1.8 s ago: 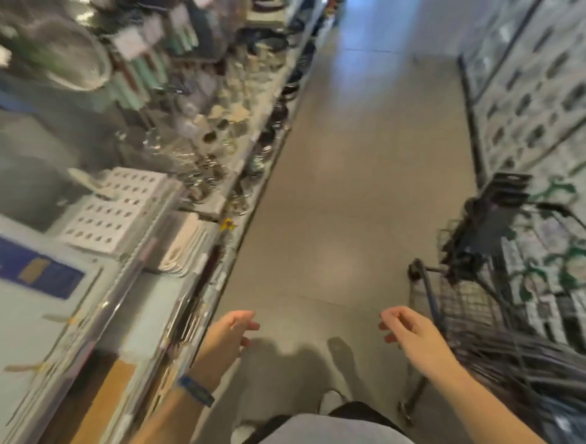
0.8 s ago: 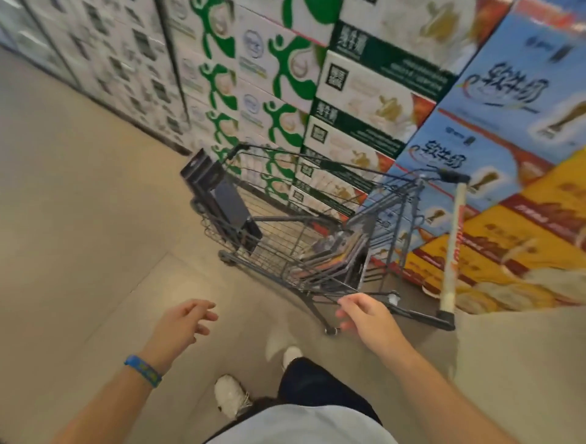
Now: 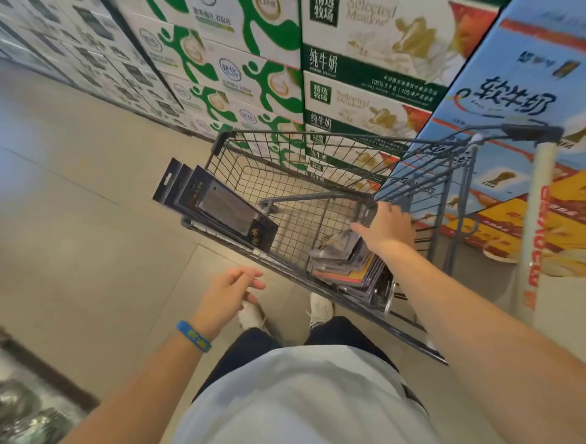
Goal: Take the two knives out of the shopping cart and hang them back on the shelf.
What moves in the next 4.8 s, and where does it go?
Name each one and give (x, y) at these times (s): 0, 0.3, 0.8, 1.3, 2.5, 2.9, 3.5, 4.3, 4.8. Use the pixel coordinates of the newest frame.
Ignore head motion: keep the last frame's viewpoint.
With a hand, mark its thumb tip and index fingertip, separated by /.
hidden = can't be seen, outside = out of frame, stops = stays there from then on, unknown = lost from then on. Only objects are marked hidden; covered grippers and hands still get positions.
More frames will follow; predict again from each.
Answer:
cleaver in yellow package: (346, 274) (341, 273) (357, 288) (357, 281) (280, 183) (225, 181) (229, 108) hidden hidden
cleaver in black package: (342, 249) (337, 250) (328, 259) (333, 256) (321, 173) (271, 173) (352, 138) hidden hidden
left hand: (249, 271)/(261, 275) (258, 253)/(269, 258) (295, 229)/(302, 237) (291, 225)/(298, 234) (313, 188)/(310, 189) (256, 164)/(255, 165) (245, 104)/(253, 110) unknown
right hand: (353, 223)/(379, 209) (357, 235)/(365, 230) (351, 260)/(361, 255) (352, 259)/(362, 261) (316, 122)/(305, 100) (263, 183)/(283, 169) (356, 96)/(368, 123) unknown

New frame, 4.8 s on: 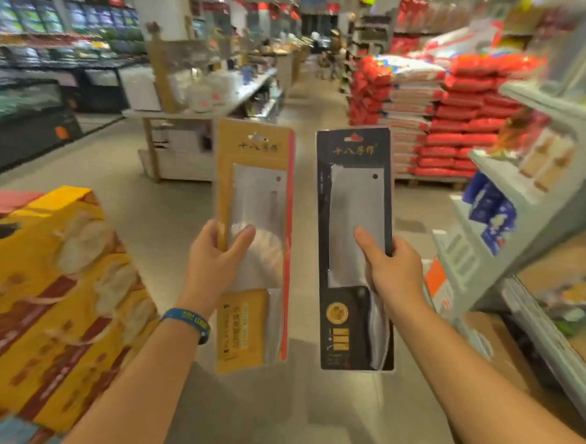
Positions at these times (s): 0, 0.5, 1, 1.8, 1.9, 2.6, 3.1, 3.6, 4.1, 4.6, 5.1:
cleaver in yellow package: (254, 245) (401, 266) (497, 261) outside outside outside outside outside outside outside outside
cleaver in black package: (355, 249) (503, 301) (566, 337) outside outside hidden hidden hidden hidden hidden hidden
left hand: (253, 228)/(239, 235) (419, 236)/(408, 244) (512, 243)/(499, 250) outside outside outside outside outside unknown
right hand: (361, 228)/(365, 239) (525, 286)/(515, 296) outside unknown

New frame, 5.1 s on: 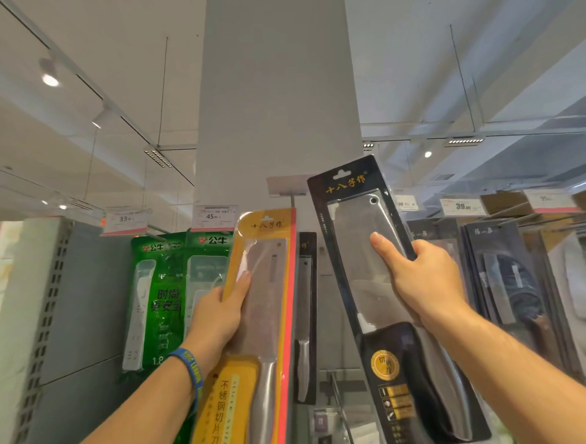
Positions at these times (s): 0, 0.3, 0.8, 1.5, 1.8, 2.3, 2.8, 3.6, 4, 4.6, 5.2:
cleaver in yellow package: (256, 330) (243, 339) (259, 352) (270, 322) (284, 326) (269, 351) stops
cleaver in black package: (386, 302) (368, 305) (374, 308) (365, 302) (362, 309) (342, 307) (287, 314) (293, 323) (298, 320) (310, 318) (310, 326)
hinged price tag holder: (288, 185) (288, 185) (288, 185) (288, 185) (288, 185) (288, 185) (291, 190) (293, 194) (293, 195) stops
left hand: (249, 272)/(247, 295) (238, 275)/(238, 300) (258, 310)/(240, 338) (269, 275)/(258, 303) (280, 277)/(280, 296) (284, 197)/(267, 167) (277, 188)/(275, 190) (275, 189)/(274, 194) (276, 191)/(274, 196) (278, 190)/(275, 191) (280, 196)/(279, 194)
right hand: (377, 231)/(403, 264) (357, 234)/(385, 261) (361, 239)/(385, 265) (358, 239)/(378, 267) (353, 246)/(374, 272) (346, 260)/(377, 284) (295, 275)/(315, 306) (296, 284)/(310, 313) (301, 283)/(318, 315) (314, 275)/(323, 310) (310, 276)/(324, 302)

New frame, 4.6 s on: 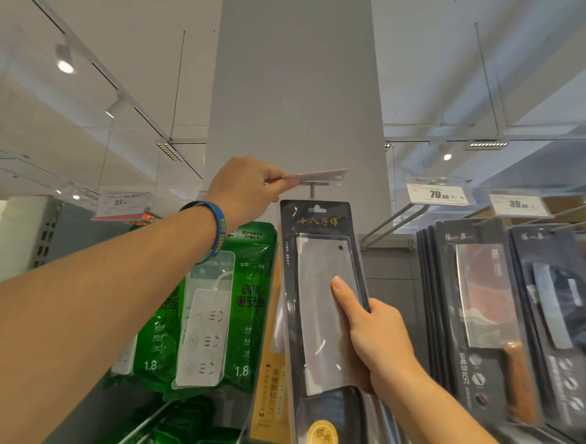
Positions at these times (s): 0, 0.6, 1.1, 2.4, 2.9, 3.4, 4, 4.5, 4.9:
cleaver in black package: (330, 330) (327, 337) (318, 338) hidden hidden hidden hidden hidden hidden
hinged price tag holder: (319, 177) (322, 180) (325, 190) hidden hidden hidden hidden hidden hidden
left hand: (296, 173)/(292, 175) (299, 180)/(297, 179) (292, 196)/(296, 178) unknown
right hand: (336, 277)/(344, 320) (329, 279)/(342, 310) (322, 280)/(337, 309) unknown

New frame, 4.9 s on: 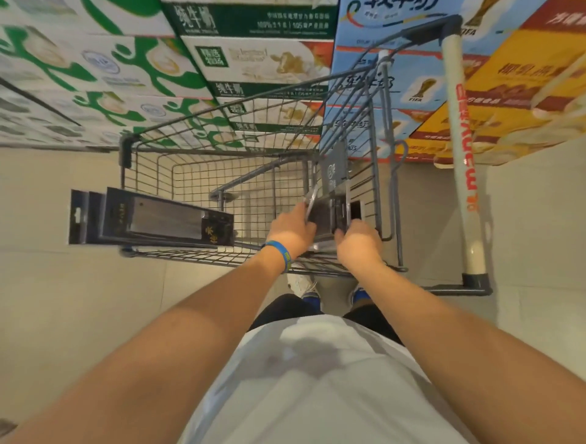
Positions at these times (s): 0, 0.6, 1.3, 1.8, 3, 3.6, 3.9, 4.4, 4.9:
cleaver in black package: (309, 209) (259, 236) (219, 165) (197, 141) (464, 119) outside outside hidden hidden
cleaver in black package: (334, 215) (316, 220) (247, 165) (226, 157) (555, 85) outside outside outside hidden
left hand: (309, 221)/(304, 208) (255, 233)/(254, 236) (176, 81)/(179, 93) (132, 48)/(138, 61) outside/(477, 96) outside outside unknown
right hand: (339, 231)/(348, 234) (329, 224)/(334, 241) (213, 95)/(223, 133) (184, 145)/(164, 89) outside outside unknown

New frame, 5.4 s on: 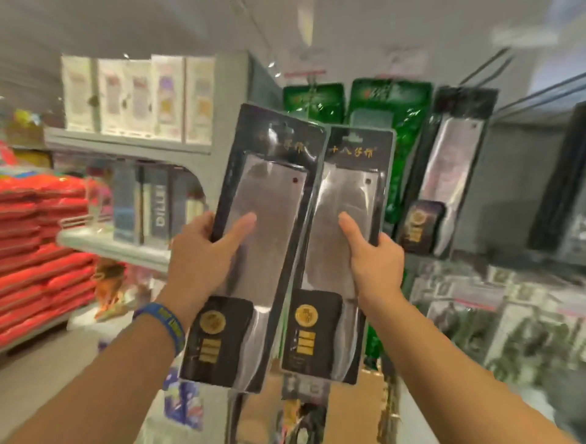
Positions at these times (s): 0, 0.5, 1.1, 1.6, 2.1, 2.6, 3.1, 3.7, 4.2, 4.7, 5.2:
cleaver in black package: (256, 249) (387, 205) (467, 167) (465, 172) (469, 153) (460, 168) (468, 161) (468, 159) (462, 166) (456, 175) (452, 189)
cleaver in black package: (339, 255) (500, 210) outside (582, 155) (574, 148) (578, 152) (578, 154) (573, 154) (560, 160) (556, 172) (494, 178)
hinged price tag holder: (526, 37) (526, 37) (526, 37) (526, 37) (526, 37) (526, 37) (526, 37) (526, 37) (526, 37) (526, 37) (542, 29)
left hand: (252, 218)/(232, 235) (383, 182)/(366, 199) (456, 140)/(430, 160) (461, 147)/(431, 163) (467, 127)/(436, 147) (452, 149)/(423, 168) (459, 130)/(432, 151) (459, 133)/(435, 155) (456, 135)/(430, 159) (450, 137)/(425, 126) (511, 27)/(499, 31)
right hand: (342, 217)/(353, 245) (524, 161)/(541, 207) outside outside outside outside outside outside outside outside/(582, 148) (518, 142)/(516, 175)

